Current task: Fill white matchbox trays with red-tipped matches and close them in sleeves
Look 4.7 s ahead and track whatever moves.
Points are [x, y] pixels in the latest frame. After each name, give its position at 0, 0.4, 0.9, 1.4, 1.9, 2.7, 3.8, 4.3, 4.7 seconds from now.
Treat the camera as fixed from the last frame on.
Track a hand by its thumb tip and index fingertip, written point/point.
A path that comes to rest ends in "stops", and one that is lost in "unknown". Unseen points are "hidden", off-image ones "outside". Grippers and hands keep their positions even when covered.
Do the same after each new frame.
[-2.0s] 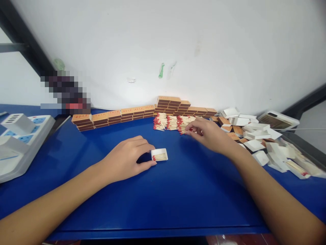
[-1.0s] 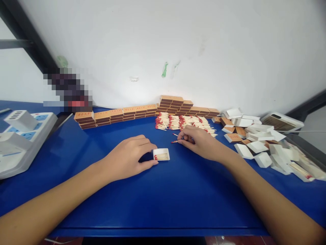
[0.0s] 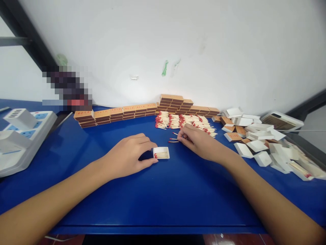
small bunch of red-tipped matches: [175, 140] [172, 141] [165, 145] hidden hidden hidden hidden hidden hidden
small bunch of red-tipped matches: hidden hidden hidden [177, 135] [188, 138] [163, 148] hidden hidden hidden
right hand: [180, 137]/[181, 142] [176, 140]/[178, 142] [170, 145]/[171, 147] [180, 134]/[181, 136] [188, 134]/[192, 138] [167, 146]/[168, 149] [178, 126]/[178, 129] [175, 127]/[174, 129] [174, 127]/[173, 129]

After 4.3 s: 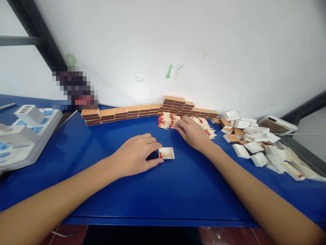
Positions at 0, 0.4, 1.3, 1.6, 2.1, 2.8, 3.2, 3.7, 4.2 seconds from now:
small bunch of red-tipped matches: hidden hidden [175, 128] [174, 128] [174, 131] [162, 148] [162, 148] hidden hidden
right hand: [177, 127]/[176, 129] [176, 127]/[174, 130] [176, 128]/[176, 130] [176, 129]/[175, 130] [176, 130]/[178, 133] [165, 146]/[166, 148] [168, 147]/[168, 149] [190, 130]/[191, 134] [190, 132]/[190, 135]

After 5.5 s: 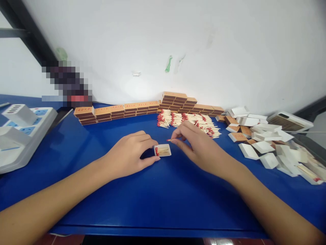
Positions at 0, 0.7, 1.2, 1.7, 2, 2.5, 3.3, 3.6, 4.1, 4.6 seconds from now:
small bunch of red-tipped matches: hidden hidden [186, 131] [161, 148] [163, 148] hidden hidden hidden hidden hidden
small bunch of red-tipped matches: hidden hidden hidden hidden hidden hidden [186, 129] [185, 131] [160, 149] hidden
right hand: [174, 139]/[174, 142] [176, 139]/[174, 141] [189, 130]/[191, 134] [166, 146]/[164, 151] [172, 147]/[171, 149] [186, 130]/[185, 133] [188, 130]/[187, 132] [187, 129]/[188, 133] [163, 149]/[164, 153] [171, 143]/[171, 145]

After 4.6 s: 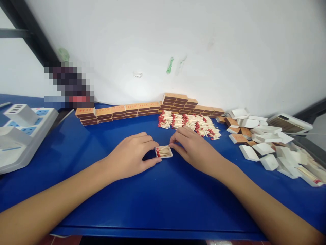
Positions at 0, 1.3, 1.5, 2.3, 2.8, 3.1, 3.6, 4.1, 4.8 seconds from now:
small bunch of red-tipped matches: hidden [178, 129] [176, 130] [175, 130] [161, 150] hidden hidden hidden hidden
small bunch of red-tipped matches: hidden hidden hidden hidden hidden hidden hidden [173, 131] [170, 141]
right hand: [172, 144]/[172, 146] [181, 129]/[180, 131] [179, 129]/[181, 132] [177, 128]/[180, 132] [163, 149]/[164, 152] [173, 137]/[172, 140] [179, 128]/[177, 129] [175, 130]/[177, 133] [177, 142]/[178, 144]

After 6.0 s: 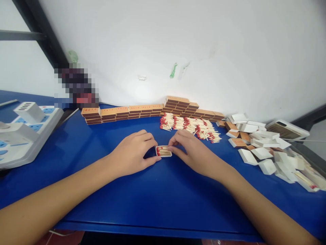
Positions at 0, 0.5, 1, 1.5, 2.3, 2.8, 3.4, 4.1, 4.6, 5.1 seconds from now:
small bunch of red-tipped matches: hidden hidden hidden [177, 130] [169, 144] [163, 150] hidden hidden hidden hidden
right hand: [169, 147]/[171, 150] [169, 148]/[170, 151] [178, 136]/[177, 137] [179, 131]/[180, 134] [172, 140]/[174, 146] [169, 150]/[168, 153] [181, 129]/[180, 133] [178, 128]/[177, 131] stops

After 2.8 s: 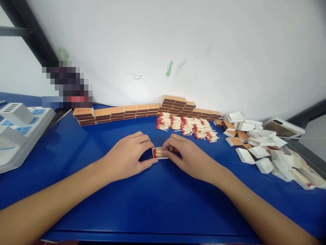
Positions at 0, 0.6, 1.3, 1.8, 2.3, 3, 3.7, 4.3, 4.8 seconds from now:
small bunch of red-tipped matches: hidden hidden [174, 130] [173, 130] [172, 130] [158, 151] hidden hidden hidden
small bunch of red-tipped matches: hidden hidden hidden hidden hidden hidden hidden [169, 135] [157, 150]
right hand: [166, 151]/[165, 154] [178, 129]/[178, 133] [175, 128]/[175, 131] [176, 129]/[176, 132] [175, 128]/[175, 133] [160, 151]/[161, 155] [177, 130]/[176, 132] [173, 134]/[174, 138] [161, 150]/[162, 154]

